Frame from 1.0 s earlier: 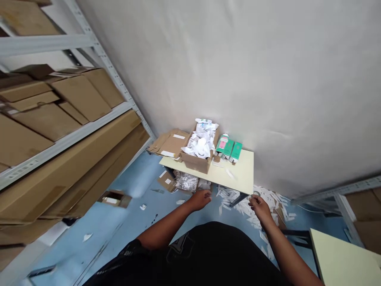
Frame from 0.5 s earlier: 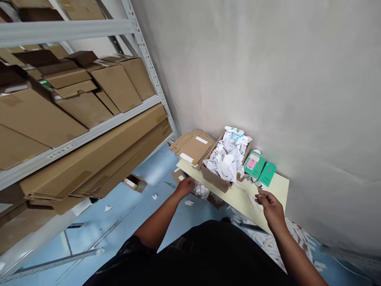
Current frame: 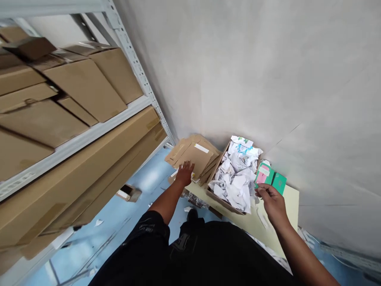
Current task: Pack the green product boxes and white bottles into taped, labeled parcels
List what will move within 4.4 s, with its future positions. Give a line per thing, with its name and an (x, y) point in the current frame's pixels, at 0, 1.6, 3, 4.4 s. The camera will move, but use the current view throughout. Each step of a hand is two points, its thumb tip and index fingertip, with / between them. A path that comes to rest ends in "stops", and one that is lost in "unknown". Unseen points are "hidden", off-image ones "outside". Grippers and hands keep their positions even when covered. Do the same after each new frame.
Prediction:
small brown cardboard mailer box: (194, 156) outside hidden hidden
left hand: (190, 178)/(194, 165) outside unknown
right hand: (259, 188)/(258, 186) outside unknown

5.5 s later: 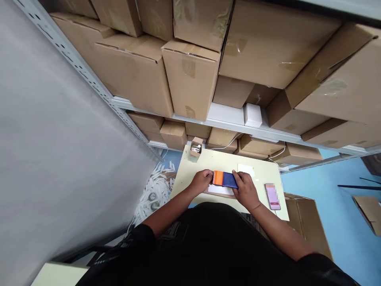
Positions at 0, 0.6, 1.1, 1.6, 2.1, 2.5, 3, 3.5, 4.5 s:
small brown cardboard mailer box: (220, 191) (220, 191) (220, 191) (220, 191) (220, 191) (219, 179) (229, 181) (237, 175) (235, 179)
blue and orange tape dispenser: (225, 180) (222, 185) (224, 179) (226, 180) (228, 180) (225, 178) (228, 177) (268, 197) (248, 194)
left hand: (213, 174)/(215, 178) (202, 178)/(204, 183) (200, 169)/(201, 173) (199, 170)/(200, 173) (206, 169)/(207, 172) (209, 183)/(215, 162) (214, 188)/(220, 165) (214, 186)/(219, 163) (211, 173)/(211, 170)
right hand: (234, 185)/(232, 169) (232, 191)/(225, 175) (235, 187)/(228, 170) (236, 188)/(229, 172) (237, 187)/(232, 171) (235, 187)/(230, 169) (240, 185)/(234, 168) (279, 204)/(272, 190) (253, 190)/(252, 190)

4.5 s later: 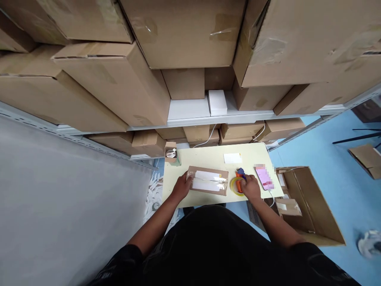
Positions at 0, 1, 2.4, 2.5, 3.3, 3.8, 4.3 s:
small brown cardboard mailer box: (208, 180) (206, 181) (203, 192) (202, 199) outside hidden hidden
left hand: (192, 175)/(193, 172) (190, 171)/(192, 174) (192, 192)/(188, 185) (190, 197)/(185, 190) unknown
right hand: (241, 179)/(241, 179) (227, 170)/(225, 172) unknown

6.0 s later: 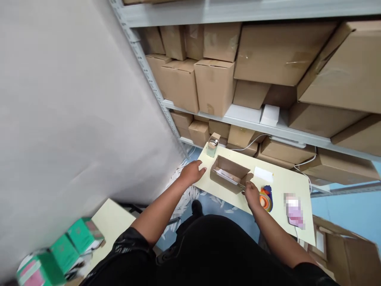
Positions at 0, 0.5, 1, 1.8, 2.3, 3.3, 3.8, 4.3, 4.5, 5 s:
small brown cardboard mailer box: hidden (228, 172) (227, 166) (227, 170) (226, 172) (203, 189) (123, 256) outside outside outside
green product box: (213, 145) (213, 139) (217, 143) (228, 172) (224, 172) (202, 193) (119, 265) outside outside outside
left hand: (205, 168)/(203, 163) (217, 145)/(215, 134) (210, 137)/(207, 128) (214, 166)/(216, 162) (212, 167)/(213, 164) (180, 204)/(183, 200) outside outside outside outside

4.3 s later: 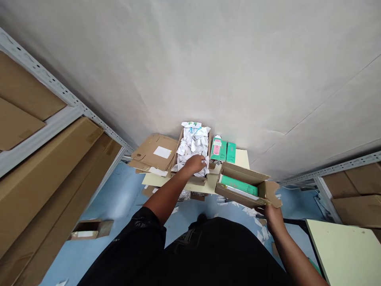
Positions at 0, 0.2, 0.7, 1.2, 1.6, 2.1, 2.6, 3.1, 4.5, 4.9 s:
small brown cardboard mailer box: (244, 185) (240, 183) (239, 182) (237, 181) (258, 194) (337, 247) outside outside outside outside
green product box: (239, 187) (236, 183) (240, 184) (244, 184) (260, 198) (333, 247) outside outside hidden hidden
crumpled white packing paper: hidden (195, 160) (190, 149) (233, 178) (252, 189) (326, 233) outside outside hidden hidden
left hand: (206, 165)/(205, 161) (198, 162)/(199, 161) (190, 151)/(193, 151) (226, 179)/(236, 178) (247, 184)/(253, 185) (319, 236)/(311, 210) outside outside outside outside

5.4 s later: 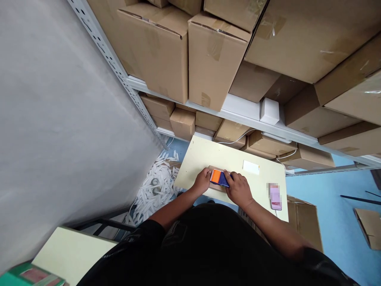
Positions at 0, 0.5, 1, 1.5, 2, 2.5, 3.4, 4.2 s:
small brown cardboard mailer box: (218, 184) (218, 184) (221, 179) (228, 179) (231, 178) (232, 180) (228, 177) (230, 172)
blue and orange tape dispenser: (220, 178) (229, 178) (229, 177) (241, 181) (257, 188) (253, 199) (257, 191) (257, 194)
left hand: (212, 170)/(212, 175) (197, 167)/(199, 169) (207, 175)/(208, 162) (217, 188)/(219, 168) (217, 188)/(219, 168) (217, 189)/(219, 168) (212, 168)/(209, 170) (258, 178)/(252, 185)
right hand: (228, 185)/(223, 169) (237, 185)/(232, 170) (236, 185)/(232, 170) (248, 189)/(241, 174) (263, 195)/(257, 182) (254, 199)/(253, 191) (238, 174)/(236, 178) (259, 198)/(261, 193)

